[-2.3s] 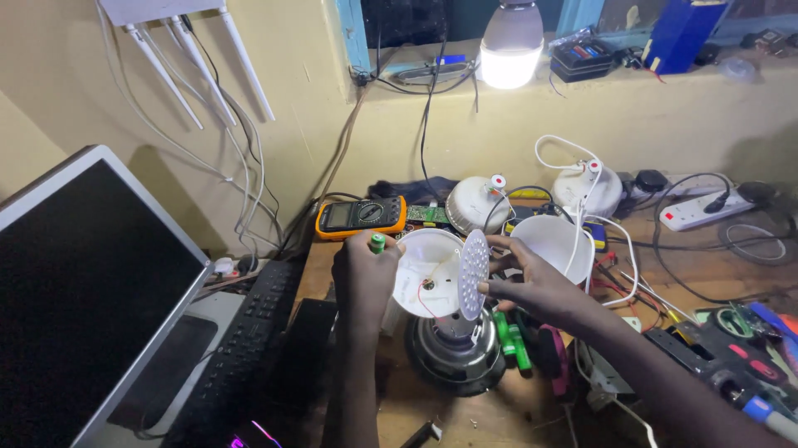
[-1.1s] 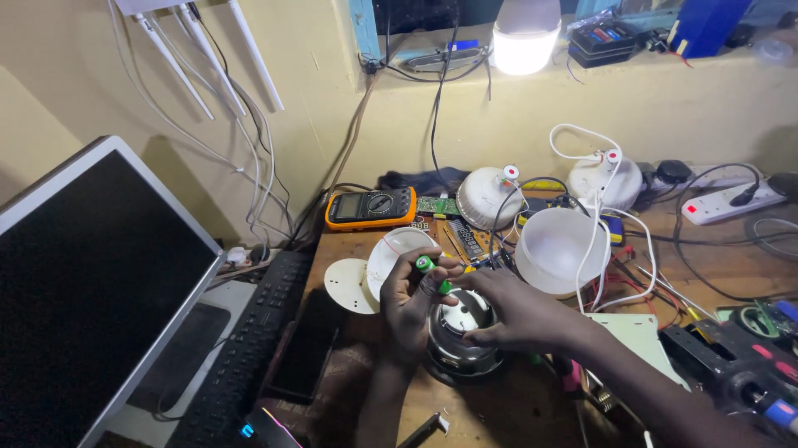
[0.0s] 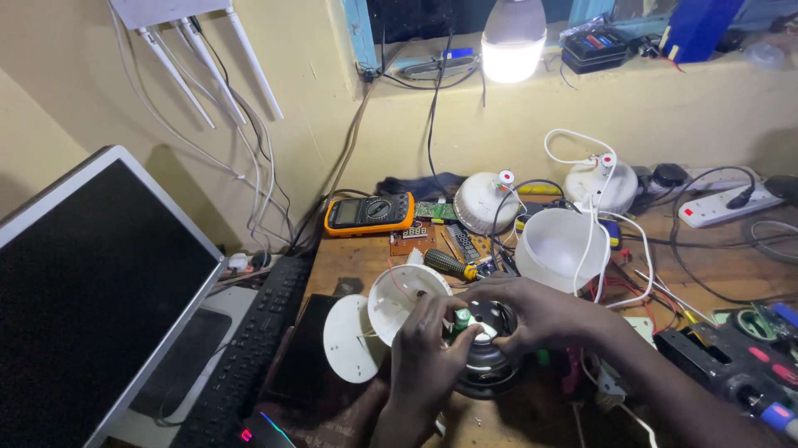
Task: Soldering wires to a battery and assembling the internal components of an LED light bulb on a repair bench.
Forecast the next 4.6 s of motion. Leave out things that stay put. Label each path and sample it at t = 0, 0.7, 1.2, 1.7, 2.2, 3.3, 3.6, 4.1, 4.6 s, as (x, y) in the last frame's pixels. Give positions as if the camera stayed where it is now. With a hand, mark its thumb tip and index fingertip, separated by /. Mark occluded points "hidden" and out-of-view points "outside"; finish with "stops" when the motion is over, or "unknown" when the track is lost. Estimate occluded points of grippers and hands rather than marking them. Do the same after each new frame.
white bulb housing: (405, 300) (405, 303) (408, 309) (407, 310) (410, 311) (410, 317) (412, 320) stops
blue-handled soldering iron: (773, 414) (773, 414) (773, 414) (773, 414) hidden outside outside outside (635, 307)
left hand: (477, 328)/(462, 311) (452, 354)/(460, 316) (380, 351)/(391, 322) (377, 359)/(394, 338) (419, 339)/(406, 330) (439, 321)/(438, 318) (441, 324)/(443, 320) (440, 329)/(440, 325) (435, 328)/(434, 324)
right hand: (502, 346)/(454, 303) (499, 344)/(461, 305) (483, 322)/(463, 285) (483, 308)/(464, 277) (608, 298)/(596, 259) outside/(795, 419) outside outside (708, 347)/(652, 315)

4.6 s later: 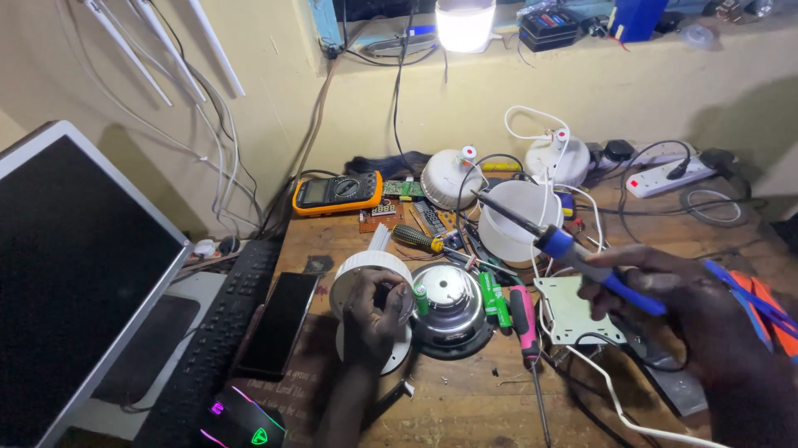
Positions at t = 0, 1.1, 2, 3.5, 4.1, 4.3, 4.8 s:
blue-handled soldering iron: (574, 254) (497, 305) (490, 317) (494, 318) (500, 305) stops
right hand: (636, 287)/(592, 265) (512, 311)/(514, 307) (506, 327)/(508, 325) (506, 331)/(512, 326) (517, 322)/(522, 316) stops

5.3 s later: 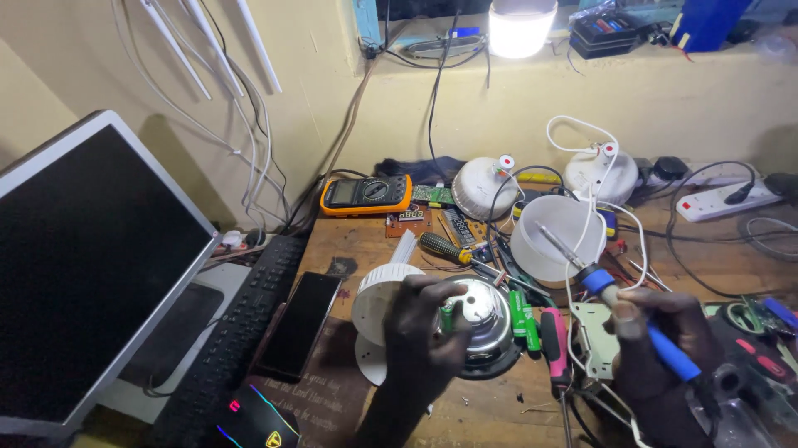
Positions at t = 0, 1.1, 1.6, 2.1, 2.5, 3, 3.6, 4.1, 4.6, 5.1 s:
blue-handled soldering iron: (607, 291) (655, 275) (659, 273) stops
green cylindrical battery: (516, 312) hidden (529, 226) (534, 280) (537, 281) (540, 283) (545, 285) (535, 309) (543, 312) (544, 312)
green cylindrical battery: (531, 331) (531, 331) (531, 331) (531, 331) (543, 338) (559, 346) (580, 305) (539, 261) (545, 262) (545, 265)
left hand: (455, 314)/(460, 292) (551, 311)/(549, 294) (510, 230)/(521, 211) (528, 252)/(546, 249) (537, 335)/(540, 320) (555, 365)/(541, 332) (576, 329)/(583, 298) (526, 261)/(535, 288) (532, 265)/(538, 292) (531, 262)/(547, 280)
right hand: (626, 304)/(626, 301) (675, 285)/(675, 280) (681, 286)/(685, 280) (676, 284)/(679, 277) (680, 284)/(682, 277) (686, 284)/(688, 276) (684, 284)/(682, 275) (679, 282)/(679, 274) (681, 282)/(681, 275) (687, 282)/(683, 274)

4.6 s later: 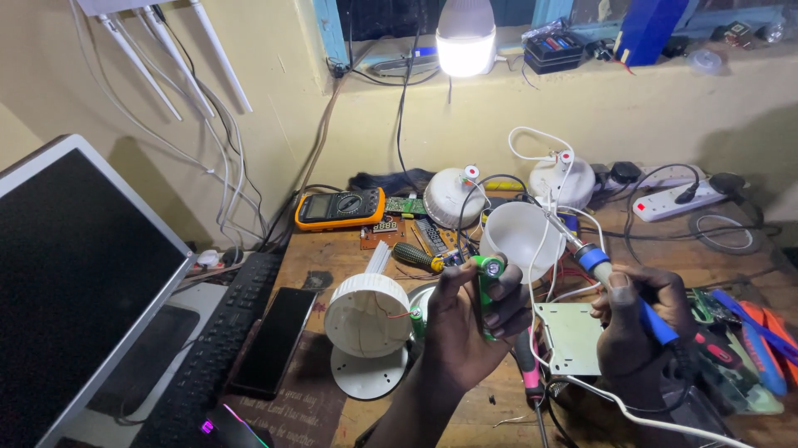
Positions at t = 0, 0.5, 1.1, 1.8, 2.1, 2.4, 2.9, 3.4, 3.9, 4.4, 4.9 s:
blue-handled soldering iron: (601, 269) (603, 269) (583, 310) (585, 307) (586, 308) (590, 308) (590, 309) (694, 296) (793, 404) (707, 376) (704, 408)
green cylindrical battery: (487, 311) (489, 311) (471, 298) (471, 299) (472, 300) (472, 300) (473, 301) (483, 310) (526, 346) hidden hidden
green cylindrical battery: (487, 264) (487, 267) (475, 249) (472, 247) (474, 248) (476, 248) (477, 249) (495, 274) (534, 309) (512, 312) (517, 311)
left hand: (478, 267)/(485, 293) (478, 265)/(492, 281) (459, 251)/(472, 267) (458, 249)/(475, 260) (460, 250)/(476, 260) (460, 250)/(477, 261) (461, 250)/(476, 263) (490, 271)/(498, 282) (541, 308)/(542, 309) (522, 329)/(513, 295) (513, 350)/(512, 291)
right hand: (620, 278)/(621, 271) (624, 277)/(623, 270) (613, 325)/(613, 314) (617, 326)/(616, 314) (616, 324)/(614, 313) (621, 325)/(620, 315) (621, 326)/(622, 313) (733, 314)/(730, 305) outside (722, 387)/(717, 380) (747, 423)/(712, 401)

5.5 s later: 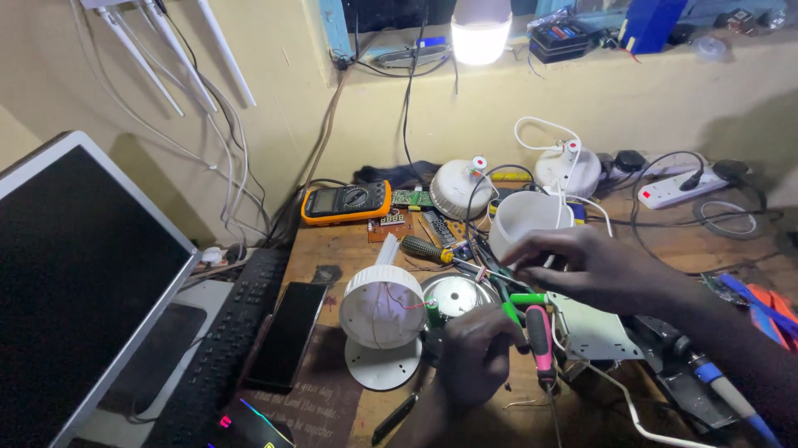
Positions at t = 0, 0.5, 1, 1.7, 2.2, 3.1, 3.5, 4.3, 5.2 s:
green cylindrical battery: (434, 316) (427, 301) (424, 294) (415, 267) (372, 269) (373, 280) (371, 282) (377, 258) (385, 245)
white bulb housing: (382, 306) (383, 303) (383, 301) (385, 295) (389, 292) (395, 293) (394, 295) (386, 286) (391, 280)
left hand: (498, 334)/(521, 347) (352, 253)/(354, 239) (374, 264)/(370, 256) (366, 249)/(371, 258) (359, 247)/(367, 256) (361, 250)/(372, 258) (363, 250)/(374, 256) (350, 243)/(362, 242) (348, 246)/(360, 255)
right hand: (524, 277)/(503, 269) (431, 312)/(429, 302) (423, 292)/(423, 285) (404, 267)/(405, 259) (378, 278)/(375, 263) (379, 286)/(390, 283) (379, 285)/(385, 282) (381, 269)/(376, 255) (390, 253)/(382, 236)

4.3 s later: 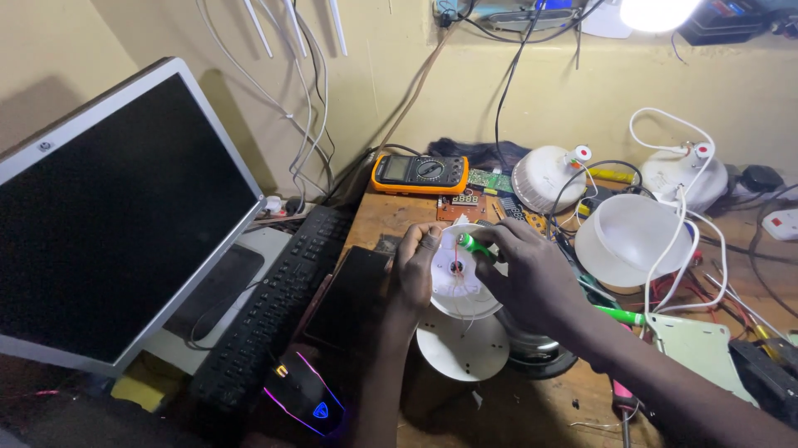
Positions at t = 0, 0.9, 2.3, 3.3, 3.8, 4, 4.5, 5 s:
green cylindrical battery: (474, 245) (484, 232) (451, 250) (460, 267) (465, 244) (480, 240) (490, 218) (499, 215)
white bulb housing: (464, 273) (468, 268) (462, 275) (471, 268) (470, 262) (471, 268) (478, 250) (494, 243)
round LED plate: (463, 342) (463, 342) (463, 342) (463, 342) (463, 342) (463, 342) (470, 310) (458, 256)
left hand: (442, 223)/(450, 223) (438, 224)/(444, 236) (442, 225)/(442, 238) (449, 226)/(452, 231) (440, 224)/(444, 228) (441, 227)/(444, 228) (474, 265)/(446, 225) (452, 243)/(455, 213)
right hand: (479, 258)/(475, 241) (491, 242)/(485, 222) (462, 252)/(465, 252) (476, 267)/(464, 265) (475, 255)/(468, 243) (476, 259)/(484, 245) (489, 232)/(493, 218) (500, 226)/(500, 214)

